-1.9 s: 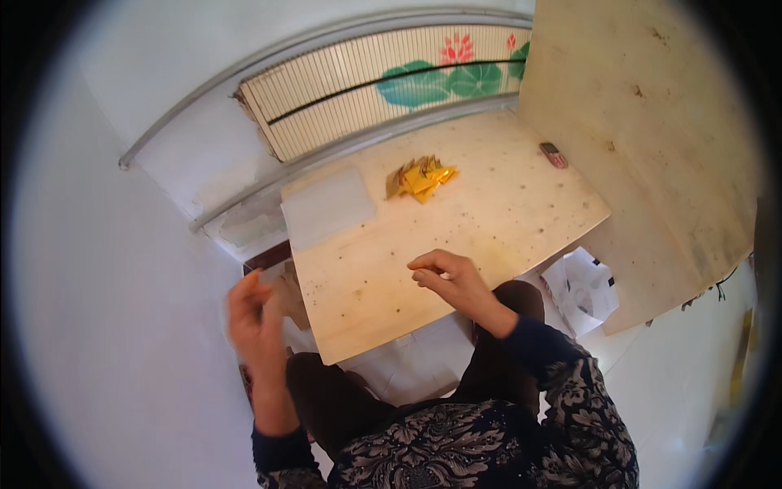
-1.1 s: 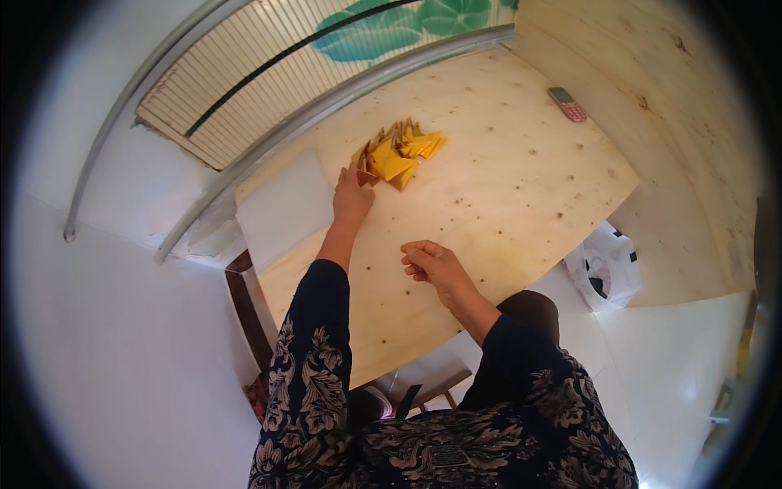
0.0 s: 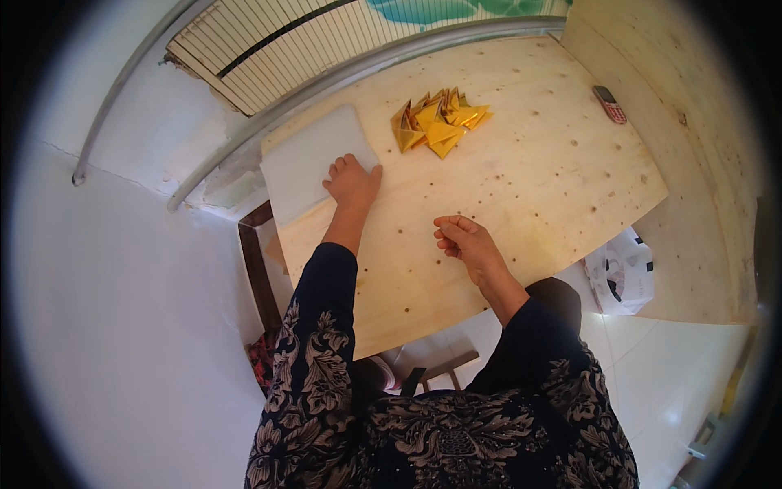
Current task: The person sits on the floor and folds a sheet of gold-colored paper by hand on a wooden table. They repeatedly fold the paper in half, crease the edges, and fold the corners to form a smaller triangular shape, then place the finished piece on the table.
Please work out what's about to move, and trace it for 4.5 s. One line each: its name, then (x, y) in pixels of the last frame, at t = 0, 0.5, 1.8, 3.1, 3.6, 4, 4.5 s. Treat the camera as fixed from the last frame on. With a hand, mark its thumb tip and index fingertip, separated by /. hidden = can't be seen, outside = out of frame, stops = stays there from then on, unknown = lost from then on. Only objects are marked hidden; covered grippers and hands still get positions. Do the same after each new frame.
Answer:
gold foil paper sheet with white back: (315, 163) (312, 162) (321, 157) (324, 189) (321, 198) (317, 194) (326, 193)
left hand: (378, 171)/(350, 161) (352, 163)/(346, 169) (319, 193)/(300, 182) (352, 217)/(334, 209) (392, 188)/(362, 180) (379, 183)/(352, 176) (362, 147)/(327, 149)

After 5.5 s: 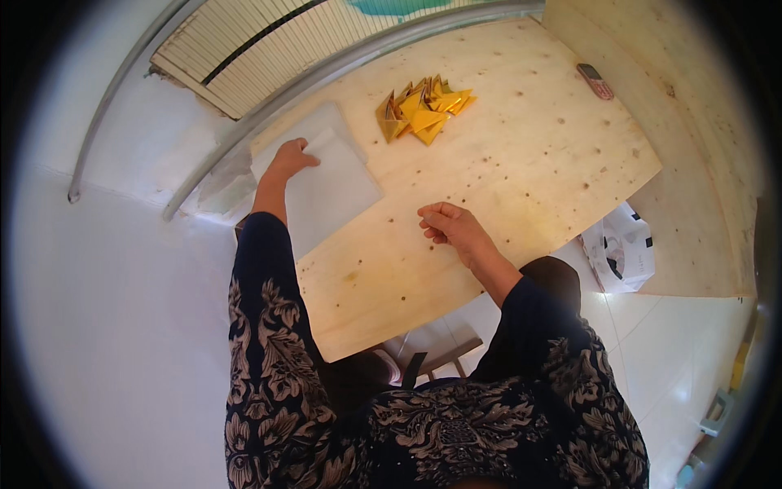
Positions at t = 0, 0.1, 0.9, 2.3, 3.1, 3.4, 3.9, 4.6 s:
gold foil paper sheet with white back: (321, 192) (318, 190) (334, 349) (353, 312) (375, 303) (383, 312) (392, 326) (388, 464)
left hand: (317, 163)/(310, 150) (306, 169)/(302, 155) (319, 334)/(311, 308) (283, 286)/(266, 268) (353, 335)/(353, 326) (368, 347)/(363, 341) (353, 331)/(340, 317) (384, 456)/(381, 451)
right hand: (424, 214)/(419, 214) (421, 215)/(424, 200) (374, 335)/(383, 279) (435, 327)/(433, 321) (456, 309)/(462, 276) (440, 315)/(447, 299) (444, 320)/(457, 324) (437, 444)/(443, 442)

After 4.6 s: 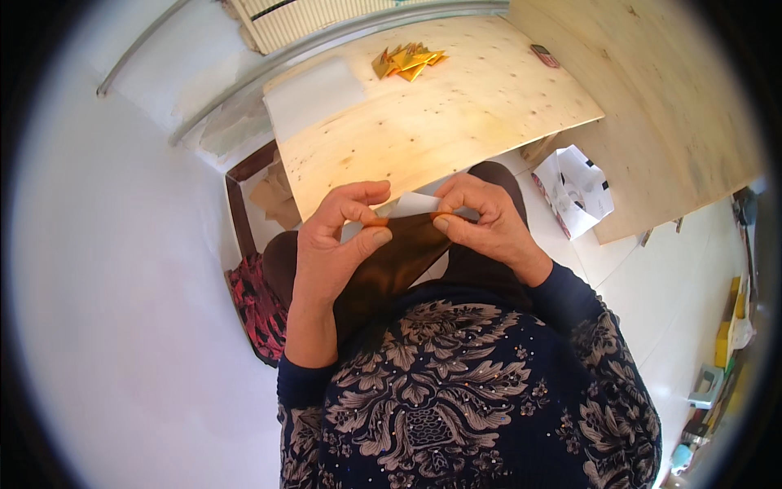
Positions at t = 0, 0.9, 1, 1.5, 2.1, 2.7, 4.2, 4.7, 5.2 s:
gold foil paper sheet with white back: (389, 259) (405, 232) (409, 240) (419, 244) (416, 248) (417, 250) (436, 212) (455, 198) (445, 196)
left hand: (387, 230)/(384, 221) (401, 208)/(391, 204) (406, 210)/(393, 206) (415, 211)/(410, 206) (409, 216)/(406, 213) (408, 215)/(406, 215) (435, 197)/(431, 192) (367, 206)/(359, 201) (362, 196)/(355, 190)
right hand: (439, 223)/(445, 221) (437, 222)/(447, 216) (441, 219)/(451, 212) (445, 222)/(463, 220) (441, 228)/(458, 225) (439, 228)/(458, 225) (442, 202)/(433, 175) (541, 167)/(533, 162) (542, 169)/(537, 162)

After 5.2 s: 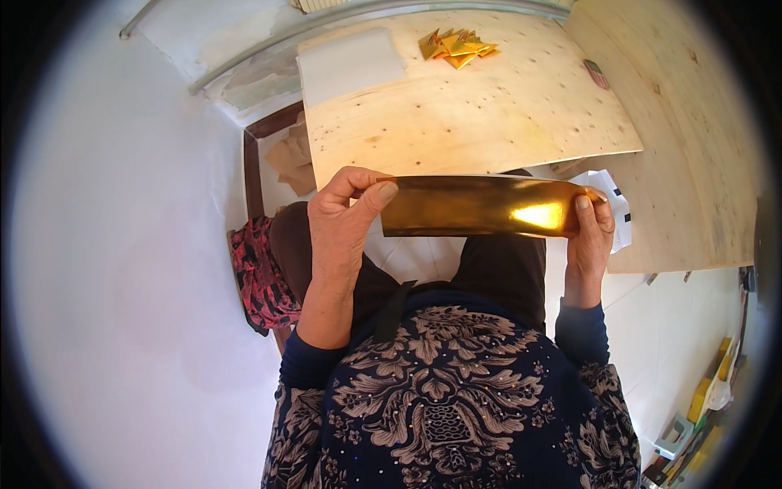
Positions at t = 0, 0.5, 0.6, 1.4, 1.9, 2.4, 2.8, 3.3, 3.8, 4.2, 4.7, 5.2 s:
gold foil paper sheet with white back: (480, 205) (478, 202) (478, 199) (486, 202) (479, 200) (477, 205) (459, 198) (428, 187) (395, 162) (393, 163) (389, 159) (399, 161)
left hand: (392, 188)/(385, 180) (385, 187)/(380, 173) (385, 185)/(378, 170) (385, 181)/(375, 176) (381, 179)/(366, 176) (376, 183)/(357, 168) (359, 178)/(348, 168) (332, 175)/(326, 169) (335, 158)/(333, 162) (337, 161)/(333, 162) (442, 151)/(434, 130) (372, 169)/(345, 149)
right hand: (581, 198)/(577, 188) (580, 195)/(576, 182) (581, 194)/(577, 181) (588, 204)/(585, 192) (582, 199)/(579, 187) (578, 198)/(573, 186) (570, 184)/(560, 173) (531, 164)/(523, 162) (441, 132)/(444, 135) (437, 136)/(443, 130) (439, 138)/(442, 135) (438, 130)/(442, 128)

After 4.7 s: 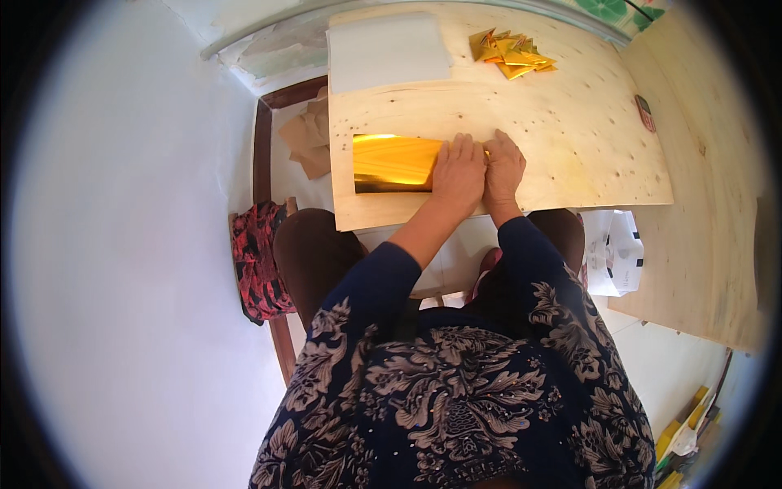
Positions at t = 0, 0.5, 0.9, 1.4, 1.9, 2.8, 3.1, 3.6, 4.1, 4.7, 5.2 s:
gold foil paper sheet with white back: (418, 165) (428, 170) (431, 166) (416, 171) (426, 170) (421, 173) (425, 205) (431, 206) (445, 253) (456, 259) (471, 253)
left hand: (478, 169)/(474, 143) (398, 174)/(370, 146) (394, 175)/(370, 145) (464, 214)/(449, 171) (401, 230)/(382, 184) (389, 235)/(381, 188) (392, 248)/(385, 207) (399, 235)/(387, 195) (476, 229)/(470, 182) (475, 228)/(467, 217) (482, 227)/(473, 226)
right hand: (476, 151)/(480, 148) (478, 143)/(482, 142) (399, 162)/(408, 139) (455, 170)/(472, 143) (406, 197)/(419, 157) (439, 186)/(452, 153) (449, 234)/(466, 202) (480, 213)/(474, 215) (494, 260)/(494, 250) (496, 261)/(498, 251) (494, 263)/(502, 247)

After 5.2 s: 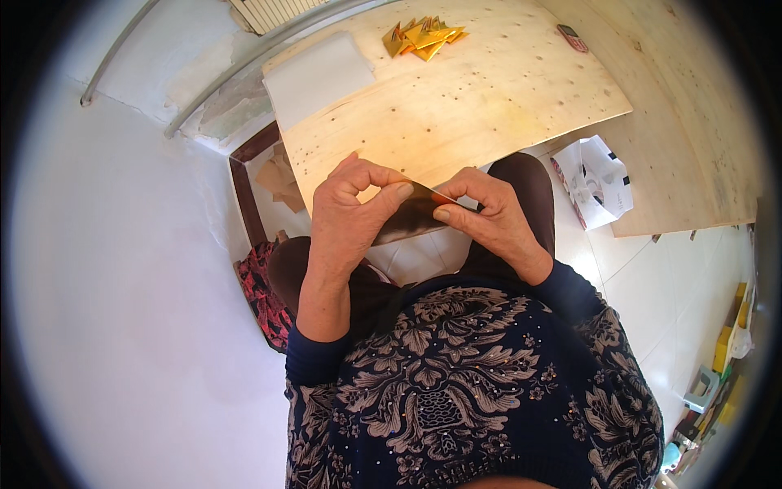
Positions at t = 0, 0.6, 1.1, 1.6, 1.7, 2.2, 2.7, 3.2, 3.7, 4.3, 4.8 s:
gold foil paper sheet with white back: (408, 213) (430, 171) (401, 177) (395, 177) (391, 179) (385, 185) (365, 171) stops
left hand: (406, 188)/(400, 190) (355, 209)/(345, 196) (297, 196)/(293, 184) (291, 194)/(287, 190) (289, 194)/(285, 191) (285, 197)/(284, 195) (305, 177)/(303, 181) (313, 181)/(304, 182) (410, 149)/(393, 129) unknown
right hand: (435, 215)/(437, 200) (514, 119)/(507, 118) (524, 114)/(515, 113) (515, 121)/(507, 119) (512, 122)/(506, 121) (492, 127)/(486, 124) (411, 131)/(415, 127) (404, 147)/(401, 131) (404, 154)/(403, 131) (394, 147)/(399, 123) (376, 165)/(376, 138)

